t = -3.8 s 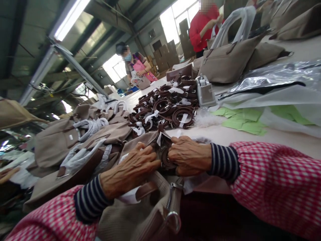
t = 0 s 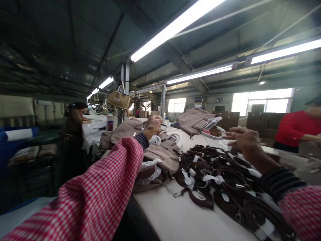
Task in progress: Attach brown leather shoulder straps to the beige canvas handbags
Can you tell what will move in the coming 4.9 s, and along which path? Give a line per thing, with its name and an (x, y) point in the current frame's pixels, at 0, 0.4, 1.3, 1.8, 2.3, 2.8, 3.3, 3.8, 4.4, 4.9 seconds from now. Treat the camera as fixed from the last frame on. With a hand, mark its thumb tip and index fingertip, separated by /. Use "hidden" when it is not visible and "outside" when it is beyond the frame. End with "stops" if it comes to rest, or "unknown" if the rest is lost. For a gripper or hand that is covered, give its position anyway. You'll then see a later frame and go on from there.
beige canvas handbag: (197, 122) (194, 137) stops
beige canvas handbag: (156, 158) (158, 158) (181, 195) outside outside outside outside outside outside outside
left hand: (168, 120)/(165, 119) (152, 157)/(157, 157) (220, 195)/(216, 193) outside (185, 205)/(179, 188) (178, 206)/(175, 191) (206, 206)/(200, 206) (261, 238)/(250, 209) (222, 197)/(217, 203) (217, 187)/(209, 195)
right hand: (219, 136)/(216, 141) (197, 219)/(194, 224) outside outside (255, 239)/(245, 228) outside (234, 229)/(224, 217) outside/(203, 234) (234, 218)/(228, 213) (224, 202)/(217, 201)

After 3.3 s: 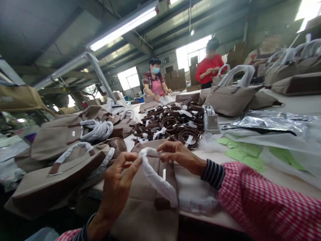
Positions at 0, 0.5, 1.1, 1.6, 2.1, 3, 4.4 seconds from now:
beige canvas handbag: (149, 191) (144, 182) (149, 182) (149, 183) (148, 187) (140, 185) (162, 186)
left hand: (135, 159)/(135, 160) (181, 150)/(177, 138) (164, 141)/(162, 146) (159, 137)/(155, 145) (158, 136)/(157, 142) (155, 175)/(167, 172) (193, 190)/(187, 193)
right hand: (161, 158)/(157, 154) (158, 185)/(153, 172) (171, 149)/(168, 149) (164, 144)/(161, 145) (176, 160)/(172, 163) (178, 181)/(169, 183) (183, 176)/(188, 179)

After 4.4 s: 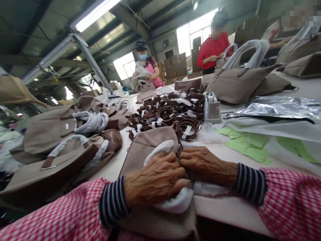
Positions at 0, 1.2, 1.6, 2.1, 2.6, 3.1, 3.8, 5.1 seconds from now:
beige canvas handbag: (155, 181) (150, 176) (146, 179) (146, 178) (148, 180) (151, 177) (152, 172) (151, 173)
left hand: (189, 185)/(182, 187) (169, 151)/(172, 150) (152, 149)/(160, 151) (159, 149)/(159, 153) (154, 148)/(156, 150) (155, 147)/(157, 150) (161, 151)/(163, 150) (168, 163)/(169, 170)
right hand: (179, 169)/(184, 172) (187, 166)/(185, 171) (182, 163)/(183, 167) (170, 147)/(171, 145) (161, 145)/(164, 144) (162, 143)/(163, 142) (165, 151)/(165, 152) (175, 164)/(170, 162)

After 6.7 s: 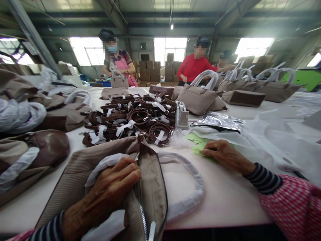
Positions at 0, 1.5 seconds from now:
beige canvas handbag: (110, 187) (118, 196)
small green paper slip: (200, 149) (137, 165)
right hand: (201, 150)/(209, 158) (150, 164)/(142, 168)

